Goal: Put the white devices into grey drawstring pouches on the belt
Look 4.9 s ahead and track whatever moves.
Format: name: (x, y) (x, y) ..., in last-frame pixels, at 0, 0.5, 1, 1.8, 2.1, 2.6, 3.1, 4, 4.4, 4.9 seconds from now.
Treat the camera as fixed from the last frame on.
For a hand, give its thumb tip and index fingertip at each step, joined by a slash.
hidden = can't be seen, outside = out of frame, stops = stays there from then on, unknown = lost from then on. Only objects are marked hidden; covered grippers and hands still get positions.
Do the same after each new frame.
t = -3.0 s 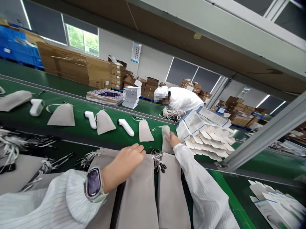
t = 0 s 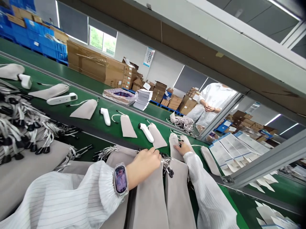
white handheld thermometer: (146, 132) (150, 130) (183, 134) hidden hidden hidden hidden hidden hidden hidden
grey drawstring pouch: (150, 197) (150, 195) (162, 193) (180, 179) (188, 143) (173, 144) (212, 154) stops
white handheld thermometer: (105, 116) (105, 116) (105, 116) (105, 116) (105, 116) (105, 116) (105, 116) (169, 133) (189, 125) hidden
grey drawstring pouch: hidden hidden hidden hidden (152, 195) (152, 195) (152, 195) (154, 187) (162, 182) (151, 172)
left hand: (149, 160)/(154, 163) (146, 162)/(145, 165) (165, 154)/(158, 156) (172, 142)/(167, 159) (167, 155)/(170, 155) (145, 161)/(154, 161) (148, 161)/(147, 165) (162, 151)/(156, 154) (161, 144)/(159, 146) (156, 133)/(152, 134)

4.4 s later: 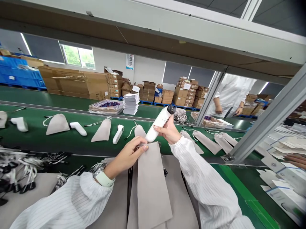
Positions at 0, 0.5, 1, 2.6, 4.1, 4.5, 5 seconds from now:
grey drawstring pouch: (153, 184) (142, 176) (143, 179) (207, 147) stops
white handheld thermometer: (118, 134) (118, 134) hidden (154, 133) hidden hidden hidden
grey drawstring pouch: hidden hidden (150, 219) (150, 219) (151, 179) (180, 136) (206, 147)
white handheld thermometer: (79, 128) (79, 128) (79, 128) (79, 128) (79, 128) (79, 128) (146, 137)
left hand: (147, 146)/(147, 148) (140, 137)/(138, 138) (137, 131)/(143, 136) (134, 165)/(141, 165) (142, 139)/(148, 141) (141, 167)/(143, 168) (139, 166)/(140, 167)
right hand: (154, 128)/(163, 112) (147, 127)/(143, 141) (145, 161)/(134, 148) (158, 133)/(160, 129) (146, 159)/(139, 150) (181, 124)/(187, 121) (153, 142)/(154, 134)

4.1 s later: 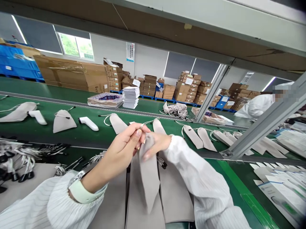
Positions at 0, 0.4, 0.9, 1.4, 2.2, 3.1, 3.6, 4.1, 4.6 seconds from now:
grey drawstring pouch: (149, 172) (181, 130) (209, 140) stops
white handheld thermometer: (82, 121) (82, 121) (147, 129) (154, 110) hidden hidden hidden hidden hidden
grey drawstring pouch: (143, 213) (143, 213) (143, 213) (149, 189) (135, 183) (147, 166) (173, 126) (205, 144) (205, 144)
white handheld thermometer: (89, 123) (89, 123) (89, 123) (89, 123) (89, 123) (89, 123) (89, 123) (145, 131) (150, 121)
left hand: (140, 131)/(147, 133) (140, 159)/(142, 160) (138, 158)/(139, 159) (153, 152)/(146, 153) (140, 134)/(139, 135) (147, 136)/(139, 147) (148, 153)/(147, 153) (137, 157)/(141, 157) (136, 158)/(138, 160)
right hand: (145, 152)/(138, 143) (181, 118)/(188, 115) (153, 136)/(153, 128) (156, 118)/(157, 109) unknown

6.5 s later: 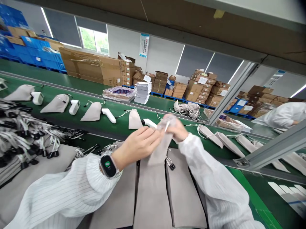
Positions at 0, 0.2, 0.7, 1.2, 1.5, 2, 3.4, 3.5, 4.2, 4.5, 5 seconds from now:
grey drawstring pouch: (162, 140) (189, 130) (198, 146) stops
white handheld thermometer: (150, 123) (150, 123) (154, 129) (171, 109) (143, 123) (118, 131) hidden hidden hidden hidden hidden
grey drawstring pouch: (152, 197) (152, 197) (152, 197) (152, 197) (152, 197) (152, 184) (187, 130) (198, 136) (236, 146) stops
white handheld thermometer: (109, 115) (109, 115) (109, 115) (109, 115) (109, 115) (109, 115) (109, 115) (109, 115) (169, 125) (182, 112) hidden
grey drawstring pouch: hidden hidden hidden hidden hidden hidden (152, 192) (152, 192) (152, 192) (162, 186) (154, 181)
left hand: (157, 140)/(162, 135) (160, 152)/(158, 149) (155, 153)/(154, 153) (142, 158)/(150, 155) (157, 157)/(154, 155) (163, 145)/(160, 142) (154, 153)/(151, 145) (151, 159)/(149, 155) (148, 155)/(148, 157) (164, 146)/(157, 150) (158, 133)/(157, 133)
right hand: (164, 128)/(164, 119) (194, 117)/(203, 112) (165, 133)/(165, 126) (178, 113)/(181, 108) (161, 128)/(165, 114) (167, 117)/(158, 123) (197, 117)/(197, 114) (203, 120)/(207, 117) (169, 129)/(170, 121) (174, 117)/(181, 102) (161, 124)/(151, 135)

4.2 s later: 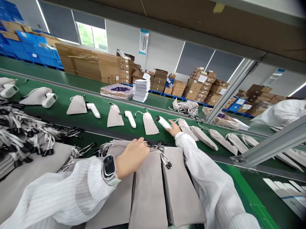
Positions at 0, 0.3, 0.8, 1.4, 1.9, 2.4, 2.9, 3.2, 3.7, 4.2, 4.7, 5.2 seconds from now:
white handheld thermometer: (164, 123) (176, 110) hidden hidden hidden hidden hidden hidden hidden hidden hidden hidden
grey drawstring pouch: (148, 191) (157, 185) (147, 180) (163, 161) (193, 131) (202, 138) (202, 138) (202, 138) (202, 138) (202, 138) hidden hidden
white handheld thermometer: (130, 118) (130, 118) (130, 118) (130, 118) (130, 118) (162, 125) (171, 120) (173, 120) hidden hidden hidden hidden
grey drawstring pouch: hidden hidden hidden (146, 194) (146, 194) (146, 194) (154, 183) (154, 180) (129, 176) (159, 166) (189, 130) (198, 138)
white handheld thermometer: (94, 110) (94, 110) (94, 110) (94, 110) (94, 110) (94, 110) (94, 110) (94, 110) (94, 110) (94, 110) (94, 110) (169, 125)
grey drawstring pouch: hidden hidden hidden hidden hidden hidden hidden hidden (146, 195) (146, 195) (146, 195) (153, 185)
left hand: (145, 153)/(144, 156) (160, 145)/(153, 149) (154, 131)/(153, 131) (155, 125)/(158, 133) (146, 157)/(153, 154) (147, 153)/(148, 156) (157, 146)/(150, 147) (158, 140)/(153, 143) (147, 126)/(146, 129) (152, 125)/(157, 130) (147, 155)/(148, 152) (153, 147)/(150, 149)
right hand: (167, 127)/(169, 119) (171, 115)/(178, 100) (156, 122)/(147, 134) (162, 128)/(153, 125) (191, 123)/(200, 118) (165, 132)/(164, 123) (169, 115)/(179, 100) (174, 110)/(180, 103) (152, 126)/(155, 139) (152, 152)/(143, 141) (188, 128)/(195, 124) (170, 128)/(171, 126)

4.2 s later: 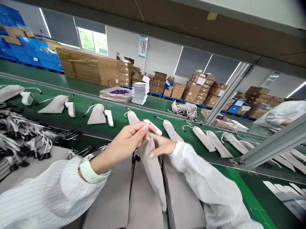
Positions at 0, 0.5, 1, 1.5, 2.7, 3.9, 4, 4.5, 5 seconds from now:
grey drawstring pouch: (153, 169) (187, 132) (196, 139) (196, 139) hidden hidden hidden hidden hidden
white handheld thermometer: (153, 127) (153, 127) (167, 127) hidden hidden hidden hidden hidden hidden
grey drawstring pouch: (143, 204) (143, 204) (149, 189) (150, 191) (181, 128) (184, 132) stops
white handheld thermometer: (109, 118) (109, 118) (109, 118) (109, 118) (109, 118) (154, 130) (156, 128) (160, 127) (158, 133)
left hand: (148, 127)/(154, 132) (145, 158)/(146, 154) (151, 150)/(147, 151) (158, 145)/(152, 150) (153, 158)/(154, 151) (143, 166)/(142, 165) (143, 161)/(144, 163) (148, 153)/(141, 156) (150, 150)/(142, 153)
right hand: (149, 154)/(140, 143) (186, 129)/(193, 125) (169, 130)/(170, 128) (164, 122)/(168, 109) (184, 115)/(187, 112) (153, 133)/(156, 118) (156, 128)/(162, 114) (163, 124)/(169, 112) (160, 132)/(163, 124)

